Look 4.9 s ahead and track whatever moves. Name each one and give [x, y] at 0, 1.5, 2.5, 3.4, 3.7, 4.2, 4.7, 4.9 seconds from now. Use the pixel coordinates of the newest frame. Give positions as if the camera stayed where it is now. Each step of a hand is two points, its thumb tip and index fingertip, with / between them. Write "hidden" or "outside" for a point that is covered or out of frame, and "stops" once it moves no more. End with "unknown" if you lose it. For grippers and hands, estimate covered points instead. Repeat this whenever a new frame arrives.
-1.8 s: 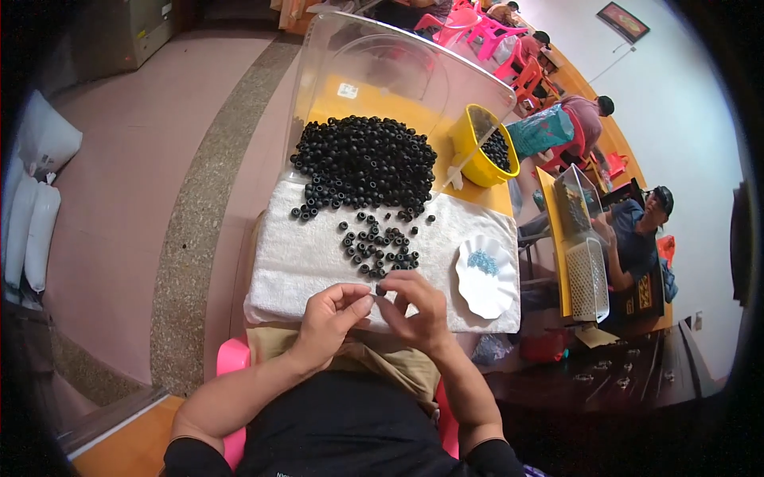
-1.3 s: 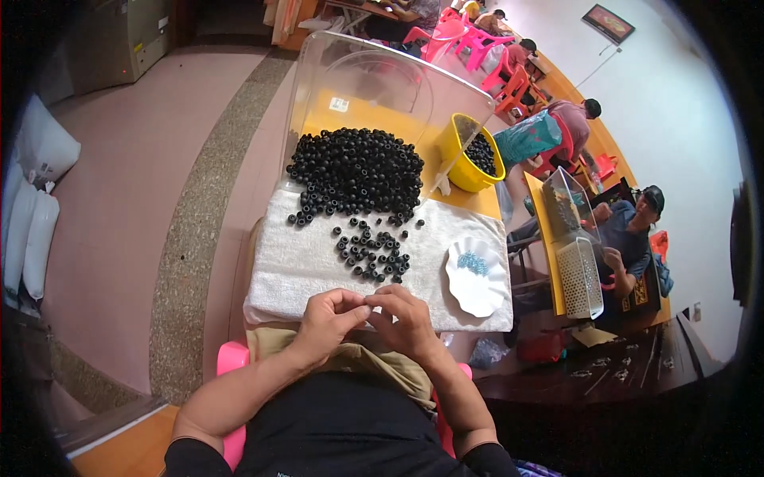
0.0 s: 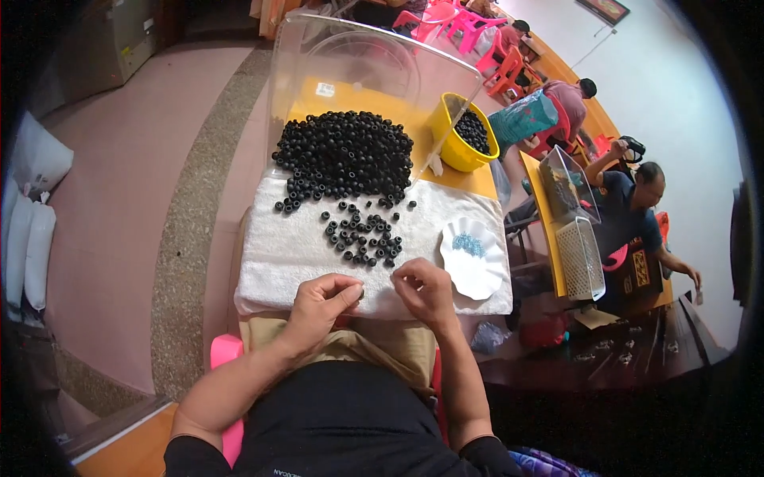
left hand: [358, 289]/[360, 287] [360, 299]/[361, 293] [363, 304]/[362, 298] stops
right hand: [396, 282]/[396, 279] [460, 258]/[460, 253] [481, 260]/[484, 254] [497, 289]/[494, 288] [494, 307]/[496, 296] stops

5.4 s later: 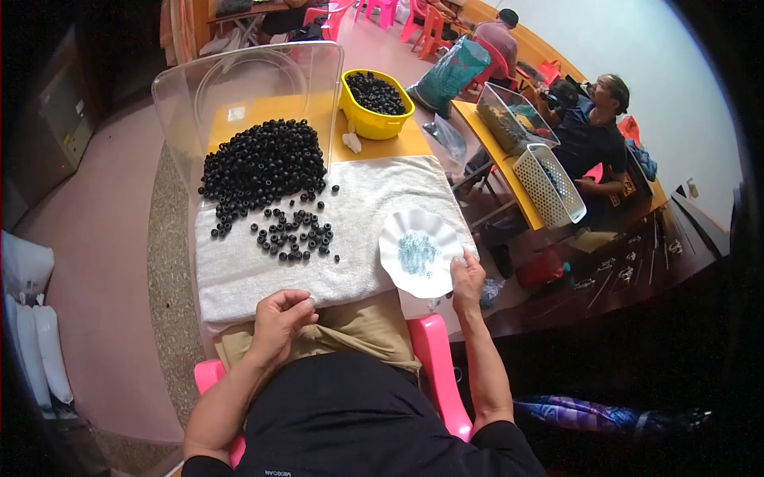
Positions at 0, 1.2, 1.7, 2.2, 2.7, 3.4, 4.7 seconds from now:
right hand: [455, 260]/[456, 246] [457, 258]/[459, 246] [456, 257]/[458, 245] [457, 255]/[460, 242] [467, 249]/[465, 244] [468, 249]/[467, 240] [458, 233]/[454, 230]

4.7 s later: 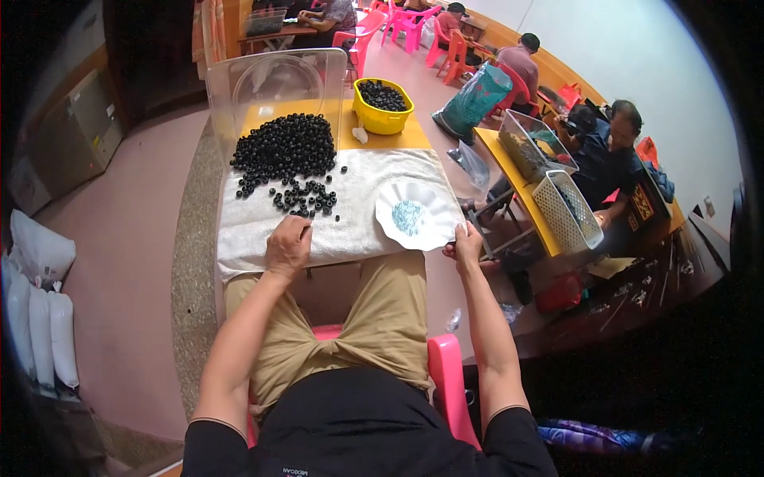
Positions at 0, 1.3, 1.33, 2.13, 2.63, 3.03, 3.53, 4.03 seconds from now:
left hand: [309, 229]/[308, 223] [308, 226]/[307, 221] [307, 227]/[306, 221] [271, 227]/[270, 221] [204, 231]/[200, 227] [208, 225]/[206, 225] [200, 228]/[200, 227] [207, 226]/[207, 227]

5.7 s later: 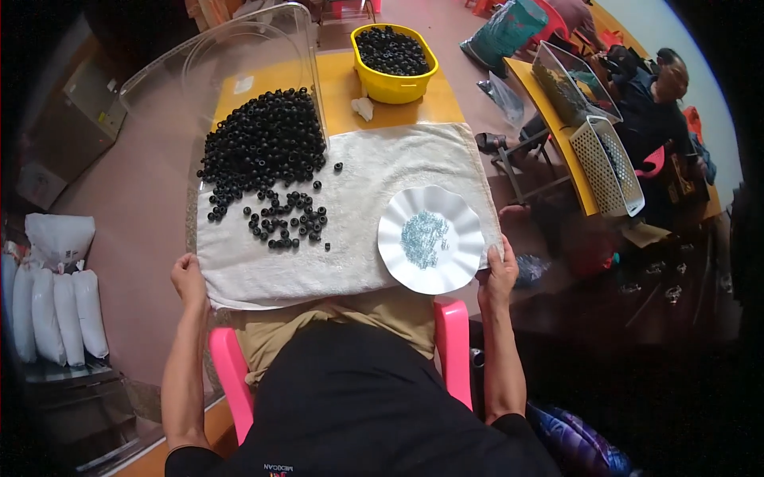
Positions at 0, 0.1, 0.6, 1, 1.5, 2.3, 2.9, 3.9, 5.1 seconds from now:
black bead: hidden hidden hidden hidden hidden hidden [234, 266] hidden [341, 289]
left hand: [193, 256]/[193, 255] [193, 256]/[193, 255] [193, 260]/[192, 257] [188, 264]/[186, 261] [163, 265]/[162, 262] [164, 267]/[163, 263] [232, 274]/[228, 267] [344, 307]/[348, 300] [331, 295]/[334, 291]
right hand: [490, 249]/[496, 234] [492, 249]/[496, 234] [498, 249]/[501, 240] [470, 250]/[470, 241] [456, 252]/[454, 245] [455, 258]/[454, 255] [449, 258]/[446, 253] [357, 301]/[357, 298] [348, 291]/[349, 293]

